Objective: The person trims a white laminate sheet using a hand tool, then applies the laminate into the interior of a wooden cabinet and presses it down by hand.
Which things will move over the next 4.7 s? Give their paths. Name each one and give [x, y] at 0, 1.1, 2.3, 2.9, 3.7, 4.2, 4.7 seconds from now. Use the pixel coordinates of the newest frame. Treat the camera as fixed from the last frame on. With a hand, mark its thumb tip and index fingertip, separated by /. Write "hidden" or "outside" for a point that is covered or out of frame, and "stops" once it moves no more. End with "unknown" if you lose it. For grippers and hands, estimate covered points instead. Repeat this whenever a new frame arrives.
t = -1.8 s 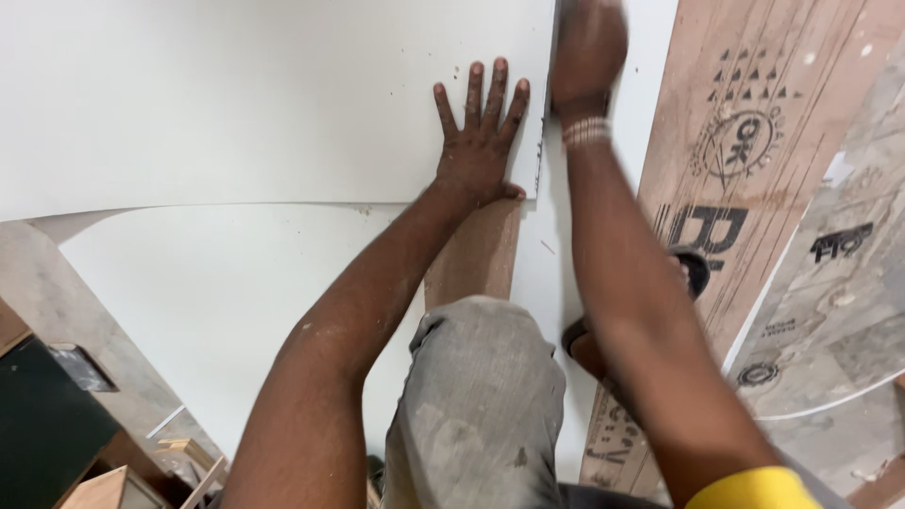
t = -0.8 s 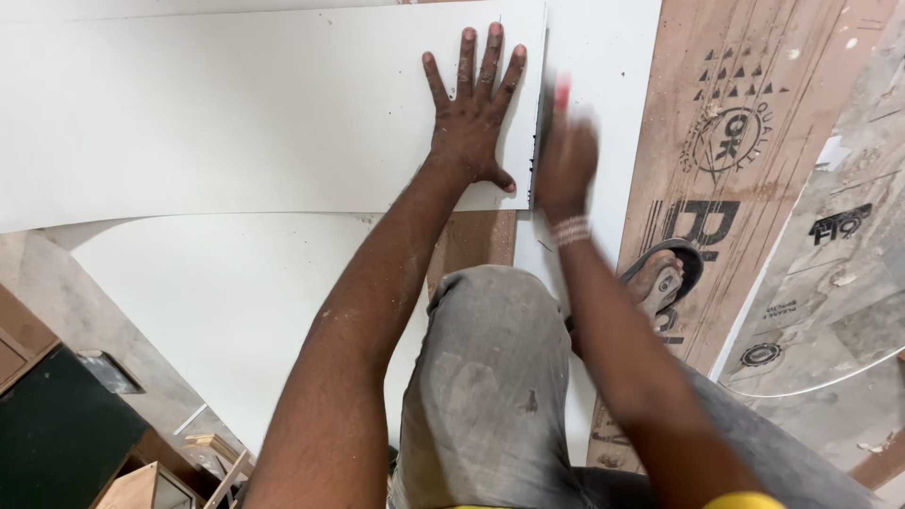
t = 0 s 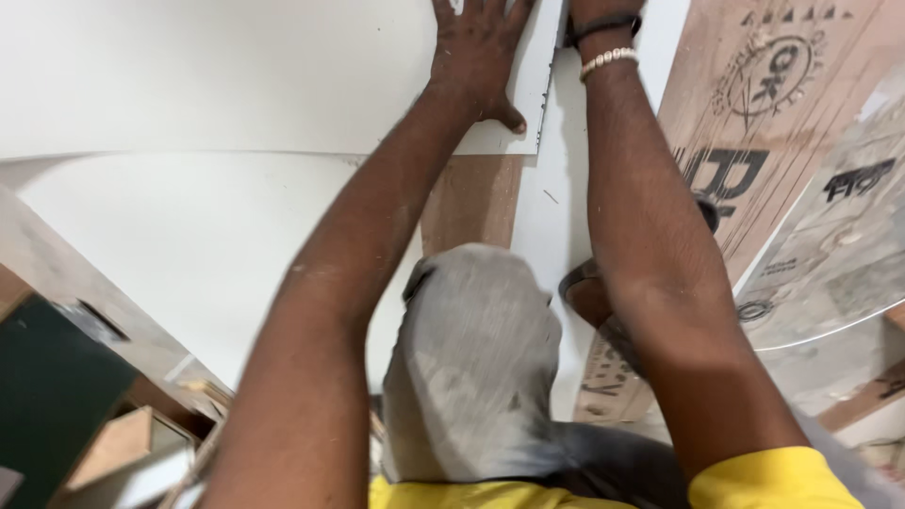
white laminate sheet: [269, 68] [254, 76] [244, 76] [231, 64] [255, 78] [253, 66] [248, 84]
small hand plane with red knob: [568, 21] [537, 193] [563, 12] [561, 59] [562, 47] [557, 70] [557, 56]
right hand: [579, 17]/[597, 6] [557, 142]/[557, 133] [570, 35]/[575, 23] [566, 28]/outside [570, 48]/[570, 35] [565, 66]/[562, 56] [568, 49]/[560, 67]

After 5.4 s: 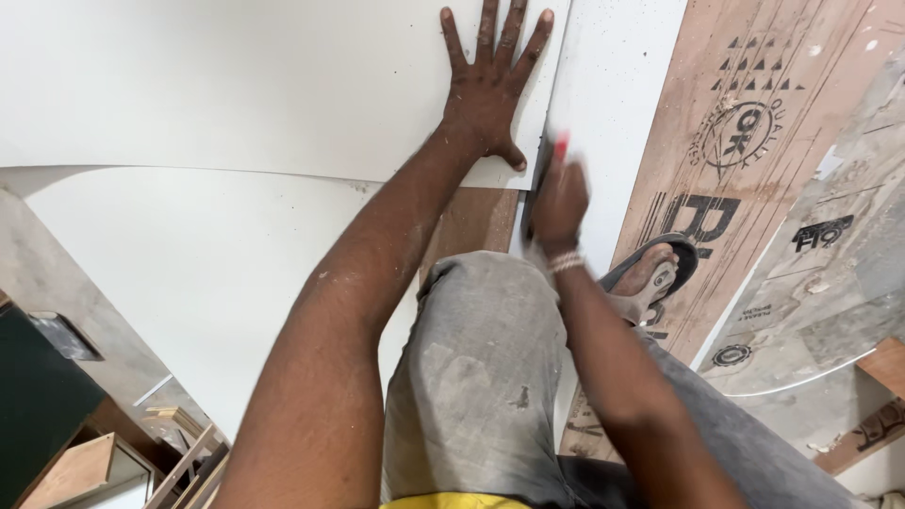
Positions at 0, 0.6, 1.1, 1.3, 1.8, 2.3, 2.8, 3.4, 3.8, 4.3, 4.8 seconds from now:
white laminate sheet: [276, 79] [276, 61] [258, 52] [261, 54] [257, 41] [244, 36] [255, 48] [251, 43] [265, 43] [251, 44] [245, 60]
small hand plane with red knob: [543, 181] [554, 151] [568, 182] outside outside outside [640, 41] outside [591, 145] [595, 171] hidden
right hand: [558, 141]/[564, 121] [562, 134]/[557, 140] [557, 150]/[554, 143] [583, 10]/[584, 19] outside/[588, 27] [598, 0]/[585, 26] [576, 79]/[566, 99] [584, 46]/[575, 69] [562, 131]/[549, 148] [557, 141]/[547, 148] outside

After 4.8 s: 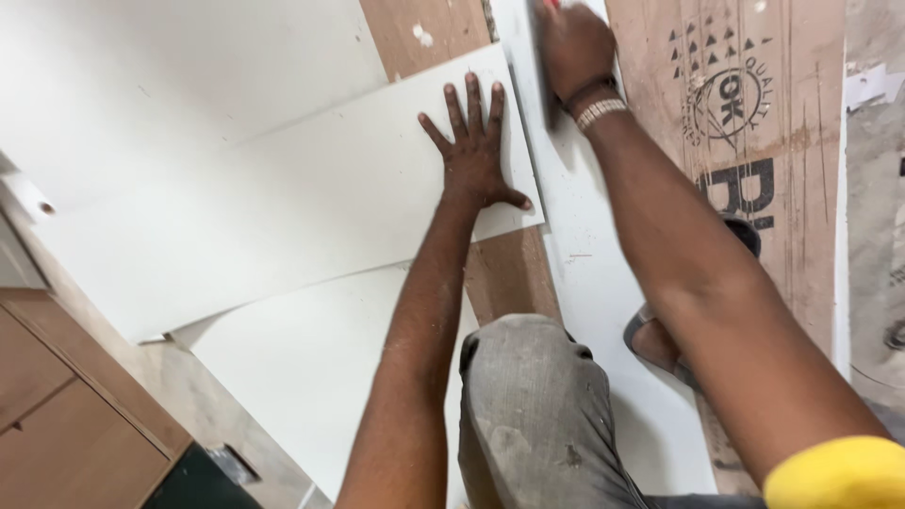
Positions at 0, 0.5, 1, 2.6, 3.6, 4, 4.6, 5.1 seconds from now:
white laminate sheet: [304, 205] [288, 223] hidden hidden hidden hidden hidden hidden
left hand: [533, 214]/[497, 84] [535, 278]/[478, 213] unknown
right hand: [550, 20]/[564, 53] [502, 196]/[522, 192] unknown

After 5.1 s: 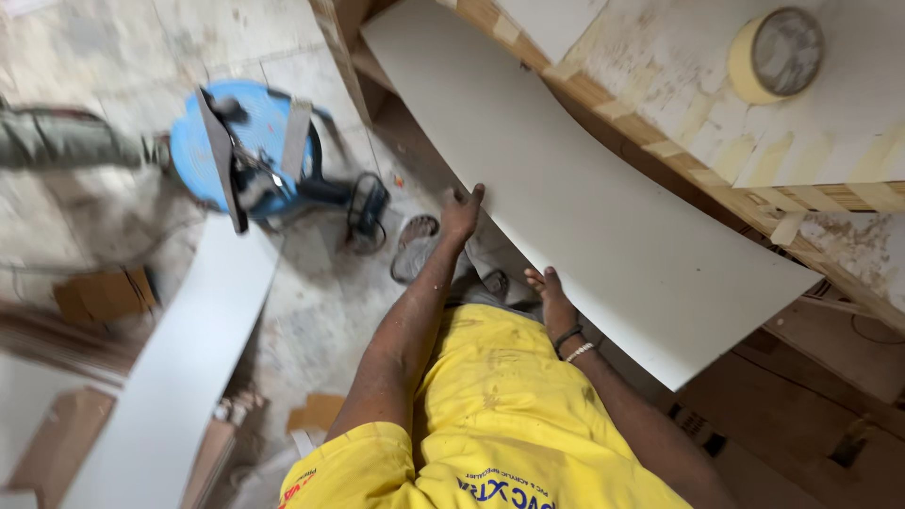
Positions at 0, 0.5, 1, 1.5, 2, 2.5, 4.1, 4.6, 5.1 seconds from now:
white laminate sheet: [573, 198] [580, 202] [559, 152] [558, 131] [503, 123] [507, 115] [506, 118] [519, 147] [523, 158]
right hand: [552, 270]/[537, 269] [557, 267]/[550, 268] [613, 223]/[610, 229] [587, 229]/[580, 245] unknown

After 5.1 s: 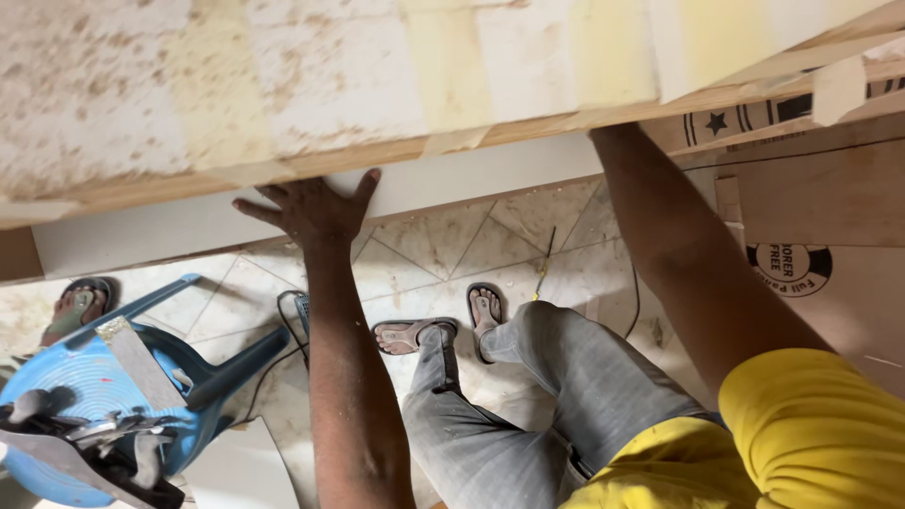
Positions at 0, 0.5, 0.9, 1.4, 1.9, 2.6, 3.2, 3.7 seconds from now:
white laminate sheet: [375, 195] [380, 196] [363, 193] [343, 192] [381, 189] [372, 170] [436, 115] [439, 122]
left hand: [383, 170]/[292, 144] [374, 168]/[294, 134] [379, 169]/[292, 145] [379, 169]/[299, 145] [381, 171]/[289, 140] [382, 171]/[295, 129] [428, 191]/[397, 113] [486, 195]/[526, 104]
right hand: [537, 63]/[546, 36] [545, 33]/[559, 3] [583, 24]/outside [580, 44]/[599, 13] [570, 137]/[595, 107] [545, 66]/[568, 41] [550, 51]/[587, 4] [553, 73]/[579, 23]

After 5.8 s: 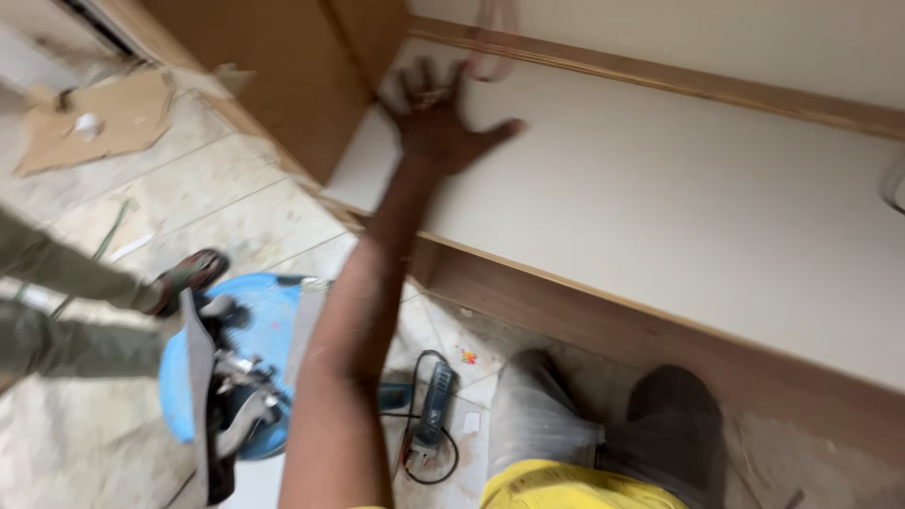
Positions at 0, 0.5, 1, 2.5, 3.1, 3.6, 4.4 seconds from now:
white laminate sheet: [636, 198] [714, 206] [681, 217] [596, 200] [584, 191] [688, 201] [701, 211]
left hand: [517, 132]/[457, 62] [508, 126]/[443, 59] [611, 129]/[542, 54] [481, 92]/[429, 29] [460, 155]/[424, 80] [471, 129]/[417, 73] [659, 276]/[632, 198]

